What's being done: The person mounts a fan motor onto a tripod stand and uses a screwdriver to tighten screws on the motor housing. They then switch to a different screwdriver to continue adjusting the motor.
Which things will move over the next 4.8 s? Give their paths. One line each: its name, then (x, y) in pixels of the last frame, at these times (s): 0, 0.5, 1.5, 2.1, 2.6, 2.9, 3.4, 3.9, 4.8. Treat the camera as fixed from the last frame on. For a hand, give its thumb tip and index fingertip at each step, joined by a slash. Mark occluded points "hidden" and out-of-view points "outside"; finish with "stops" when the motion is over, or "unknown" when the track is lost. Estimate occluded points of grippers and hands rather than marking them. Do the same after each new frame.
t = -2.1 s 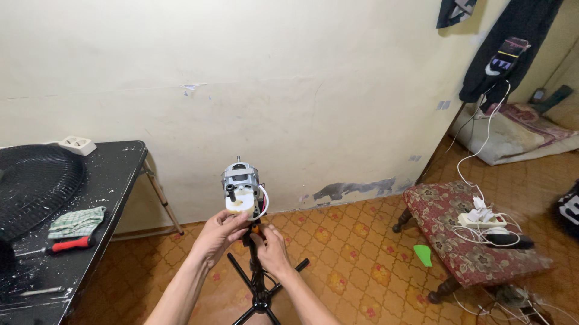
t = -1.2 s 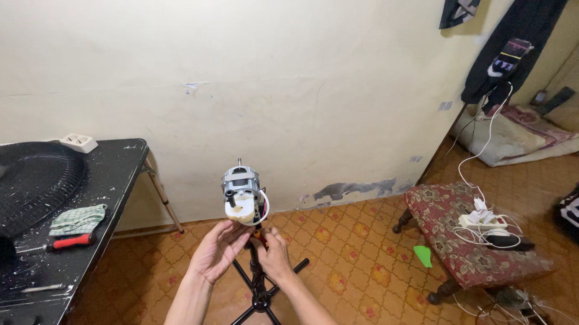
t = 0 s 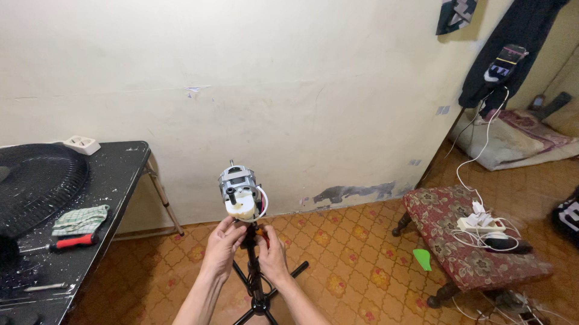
red and orange handled screwdriver: (261, 234) (256, 234) (257, 236) (260, 240) (262, 247) (261, 246) (256, 242) (261, 235) (265, 246)
left hand: (243, 228)/(238, 212) (245, 227)/(243, 216) (247, 227)/(244, 220) (252, 227)/(248, 220) (253, 239)/(251, 232) (257, 239)/(254, 233) (249, 227)/(231, 206) (249, 217)/(239, 201) (250, 223)/(228, 184)
right hand: (259, 235)/(259, 227) (257, 234)/(253, 227) (259, 238)/(258, 224) (259, 239)/(256, 226) (255, 241)/(260, 233) (253, 246)/(264, 236) (250, 243)/(258, 240) (257, 235)/(262, 234) (258, 244)/(261, 242)

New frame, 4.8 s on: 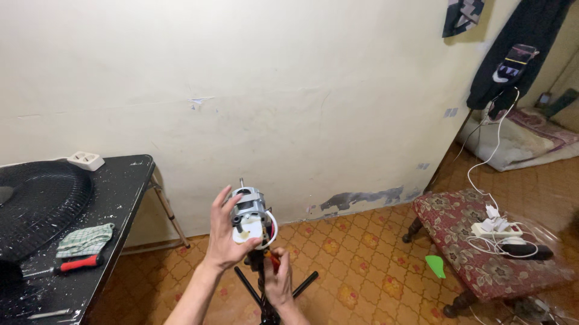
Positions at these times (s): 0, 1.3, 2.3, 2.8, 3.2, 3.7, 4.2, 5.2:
silver fan motor with white gearbox: (248, 212) (261, 212) (256, 213) (245, 212) (247, 209) (242, 203) (254, 201) (254, 197)
red and orange handled screwdriver: (274, 259) (274, 258) (270, 256) (271, 256) (269, 259) (265, 249) stops
left hand: (259, 238)/(235, 198) (270, 230)/(265, 200) (268, 238)/(239, 196) (264, 259)/(258, 253) (262, 249)/(260, 245) (263, 242)/(254, 233) (266, 240)/(263, 235) (265, 237)/(263, 230)

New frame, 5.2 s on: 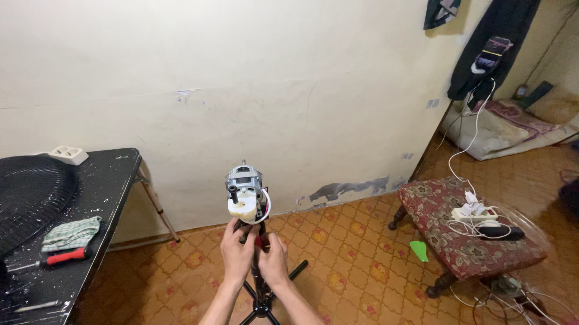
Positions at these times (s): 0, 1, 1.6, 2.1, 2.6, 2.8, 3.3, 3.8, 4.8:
silver fan motor with white gearbox: (244, 190) (251, 195) (248, 193) (240, 194) (246, 190) (250, 188) (251, 191) (254, 197) (238, 202)
red and orange handled screwdriver: (260, 241) (267, 246) (263, 245) (259, 243) (258, 238) (262, 238) (268, 241) (274, 244) (271, 236)
left hand: (257, 230)/(254, 223) (264, 232)/(261, 228) (259, 233)/(256, 229) (260, 237)/(252, 235) (263, 239)/(255, 238) (265, 237)/(257, 236) (262, 233)/(239, 223) (252, 223)/(250, 186) (262, 239)/(244, 227)
right hand: (258, 243)/(261, 240) (263, 251)/(269, 246) (264, 251)/(265, 241) (258, 251)/(263, 245) (262, 249)/(263, 243) (258, 248)/(260, 242) (267, 249)/(266, 233) (269, 249)/(274, 242) (275, 240)/(269, 231)

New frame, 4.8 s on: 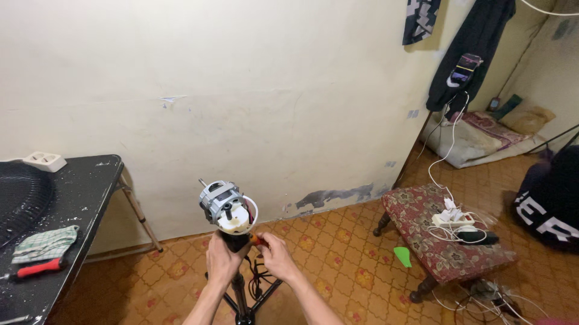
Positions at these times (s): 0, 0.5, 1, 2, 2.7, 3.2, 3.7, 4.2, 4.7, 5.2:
silver fan motor with white gearbox: (226, 207) (233, 202) (231, 204) (227, 208) (226, 209) (217, 210) (215, 204) (211, 207) stops
left hand: (250, 244)/(232, 232) (242, 237)/(216, 208) (249, 231)/(241, 201) (244, 231)/(238, 200) (254, 243)/(244, 232) (249, 233)/(237, 233) (242, 226)/(233, 224) (238, 230)/(230, 227) (240, 233)/(230, 229) (240, 235)/(231, 232)
right hand: (263, 245)/(258, 236) (260, 247)/(254, 239) (253, 247)/(251, 239) (254, 246)/(252, 238) (252, 241)/(256, 235) (244, 243)/(249, 238) (241, 253)/(239, 237) (242, 250)/(246, 239) (245, 248)/(247, 239) (246, 246)/(251, 239)

